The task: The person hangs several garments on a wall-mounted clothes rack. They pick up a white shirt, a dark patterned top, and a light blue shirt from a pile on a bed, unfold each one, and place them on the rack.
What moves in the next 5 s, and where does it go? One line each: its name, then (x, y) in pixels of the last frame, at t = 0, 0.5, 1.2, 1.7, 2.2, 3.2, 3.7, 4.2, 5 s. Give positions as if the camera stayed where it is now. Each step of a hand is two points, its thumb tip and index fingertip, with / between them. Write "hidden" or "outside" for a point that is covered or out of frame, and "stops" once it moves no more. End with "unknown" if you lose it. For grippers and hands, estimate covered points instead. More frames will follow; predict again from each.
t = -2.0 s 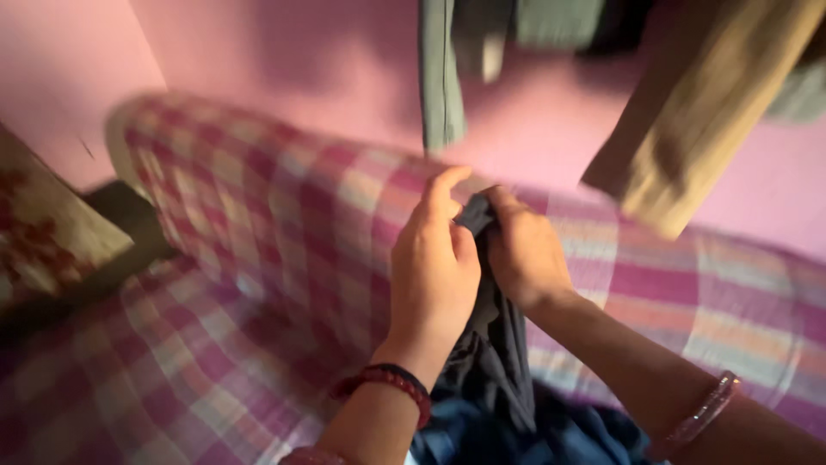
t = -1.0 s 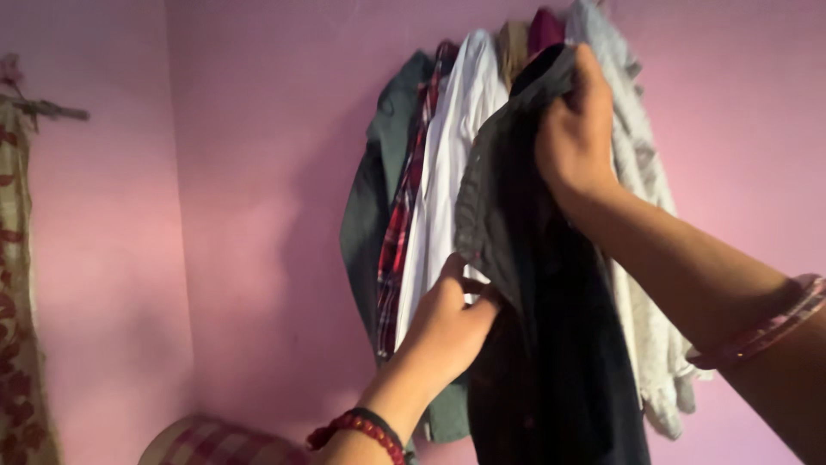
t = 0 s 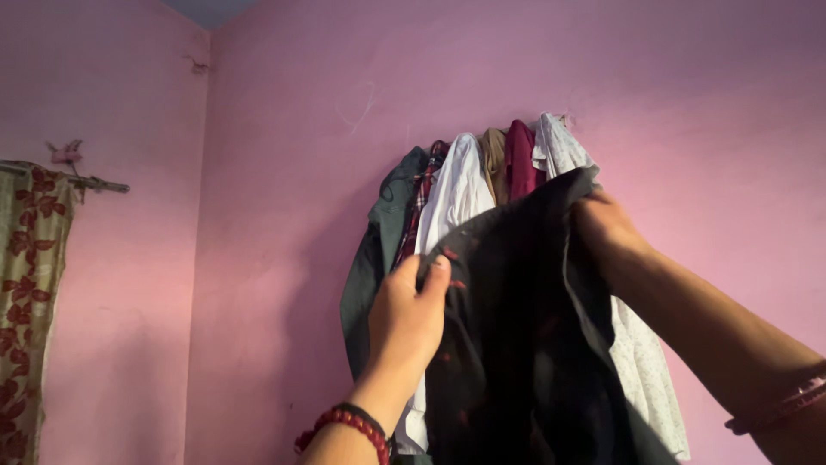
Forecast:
black shirt with red pattern: (523, 336) (485, 386) (432, 378) (456, 405) (384, 373) (402, 410) (383, 403) (433, 403) (379, 366)
left hand: (444, 260)/(438, 277) (477, 242)/(460, 249) (347, 174)/(331, 178) (459, 289)/(435, 264) (371, 204)/(352, 207) (414, 186)/(397, 212) (305, 217)/(289, 246) (389, 279)/(378, 286) (331, 277)/(341, 280)
right hand: (570, 207)/(551, 202) (508, 252)/(490, 244) (484, 333)/(486, 332) (437, 260)/(436, 262) (445, 327)/(443, 331) (442, 327)/(433, 305) (455, 278)/(442, 280) (391, 205)/(385, 199) (387, 279)/(396, 263)

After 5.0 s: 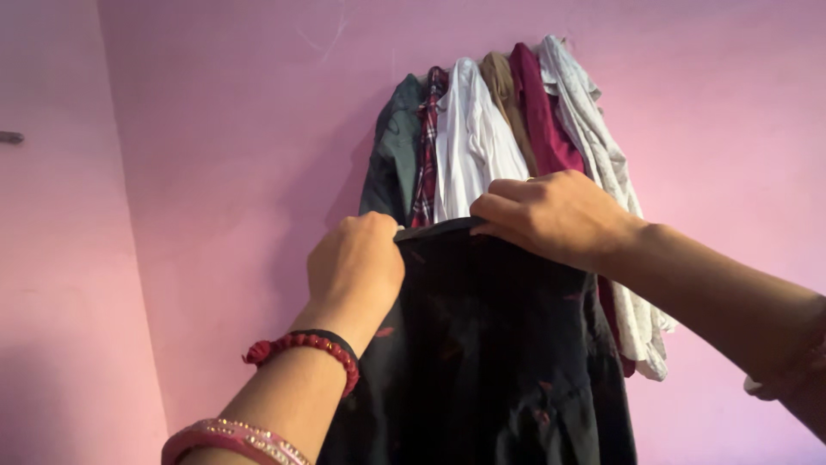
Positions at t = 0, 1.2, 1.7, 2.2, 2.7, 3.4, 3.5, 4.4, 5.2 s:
black shirt with red pattern: (484, 355) (628, 197) (611, 118) (587, 102) (585, 108) (583, 118) (582, 120) (595, 126) (579, 143)
left hand: (380, 243)/(389, 246) (531, 113)/(535, 116) (561, 75)/(553, 76) (551, 71)/(546, 77) (545, 50)/(545, 47) (548, 50)/(547, 52) (550, 49)/(548, 53) (558, 70)/(557, 81) (552, 87)/(552, 80)
right hand: (479, 237)/(487, 213) (619, 67)/(611, 57) (598, 36)/(593, 28) (575, 47)/(570, 42) (578, 43)/(567, 46) (574, 49)/(567, 44) (572, 50)/(567, 46) (576, 80)/(576, 76) (556, 71)/(557, 50)

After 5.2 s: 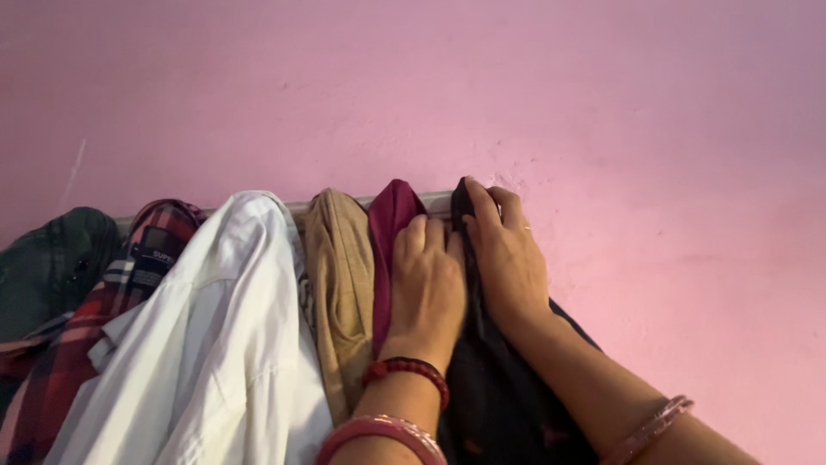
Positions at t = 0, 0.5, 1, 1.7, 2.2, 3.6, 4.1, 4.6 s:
black shirt with red pattern: (497, 387) (518, 395) (510, 425) stops
left hand: (455, 249)/(455, 233) (470, 280)/(462, 236) (475, 291)/(471, 237) (470, 341)/(463, 282) outside/(578, 311) unknown
right hand: (466, 221)/(472, 181) (487, 243)/(482, 187) (501, 259)/(493, 203) (529, 320)/(520, 259) (686, 449)/(774, 265) unknown

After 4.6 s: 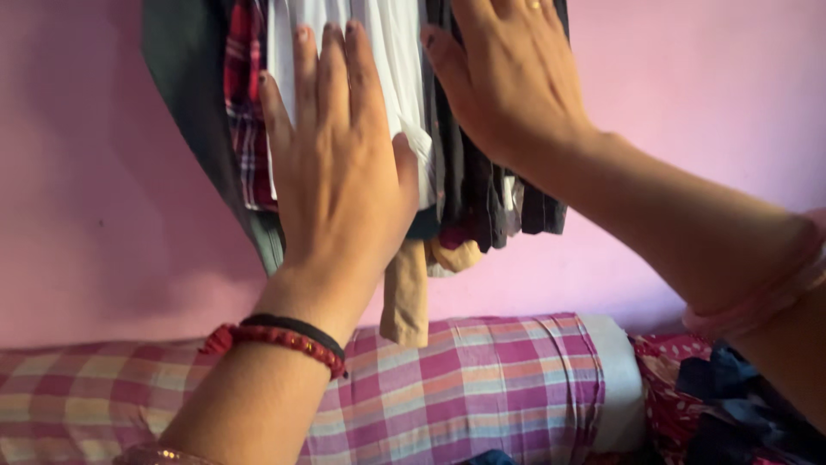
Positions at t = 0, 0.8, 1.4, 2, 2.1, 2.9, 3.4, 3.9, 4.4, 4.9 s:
light grey-blue trousers: hidden outside outside outside outside outside (553, 417) (545, 307) (453, 230) (376, 220)
left hand: (395, 137)/(350, 26) (444, 374)/(430, 326) (441, 450)/(429, 406) outside outside (433, 446)/(429, 447) (468, 309)/(457, 317) (513, 117)/(486, 144) outside/(394, 19) outside/(220, 39)

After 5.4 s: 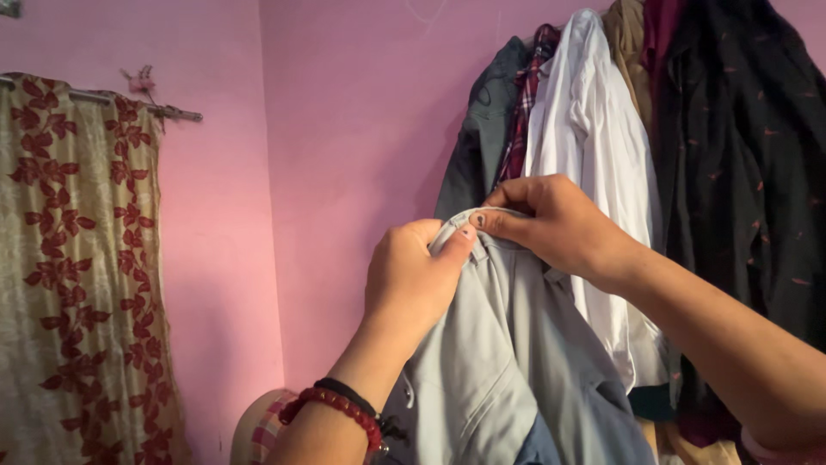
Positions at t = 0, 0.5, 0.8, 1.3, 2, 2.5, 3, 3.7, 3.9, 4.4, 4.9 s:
light grey-blue trousers: (510, 368) (480, 356) (487, 344) (459, 332) (433, 292) (403, 260) (423, 233) (563, 129) (584, 105) (595, 61) (577, 69)
left hand: (471, 230)/(458, 258) (459, 212)/(468, 235) (442, 175)/(461, 190) (418, 138)/(431, 174) (417, 156)/(395, 152) (393, 161)/(381, 176) (403, 135)/(400, 152) (522, 36)/(520, 45) (557, 30)/(554, 47) (549, 18)/(555, 23) outside
right hand: (479, 219)/(482, 234) (477, 213)/(476, 230) (476, 192)/(464, 205) (452, 190)/(435, 204) (418, 127)/(407, 144) (422, 126)/(412, 135) (437, 127)/(430, 140) (544, 39)/(545, 35) (582, 32)/(583, 23) outside outside

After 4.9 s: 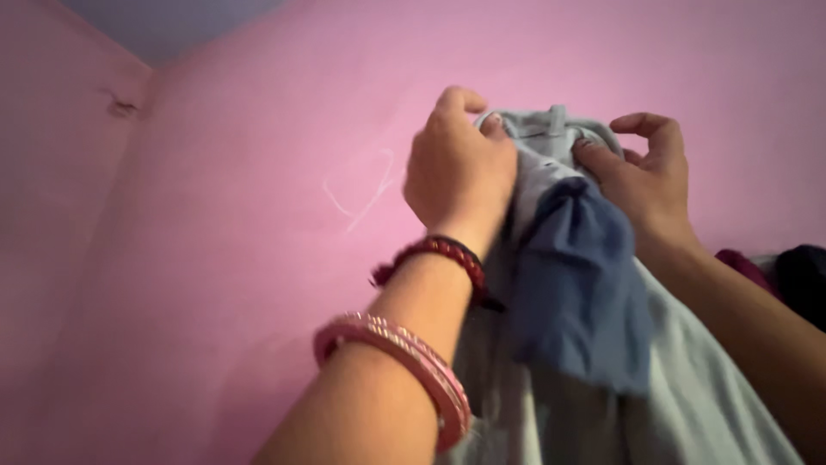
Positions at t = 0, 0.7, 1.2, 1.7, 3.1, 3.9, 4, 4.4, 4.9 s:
light grey-blue trousers: (594, 323) (535, 347) (550, 371) (560, 368) (599, 394) (577, 397) (576, 399) (569, 392) (566, 402)
left hand: (491, 125)/(482, 119) (473, 237)/(469, 238) (498, 287)/(494, 286) (492, 259)/(491, 255) (534, 234)/(519, 239) (516, 249)/(507, 249) (516, 247)/(506, 247) (509, 248)/(498, 252) (515, 281)/(508, 247)
right hand: (586, 152)/(611, 135) (518, 247)/(520, 235) (539, 242)/(528, 237) (550, 249)/(545, 245) (541, 242)/(550, 242) (522, 253)/(537, 250) (521, 251)/(536, 247) (520, 248)/(539, 253) (525, 255)/(540, 252)

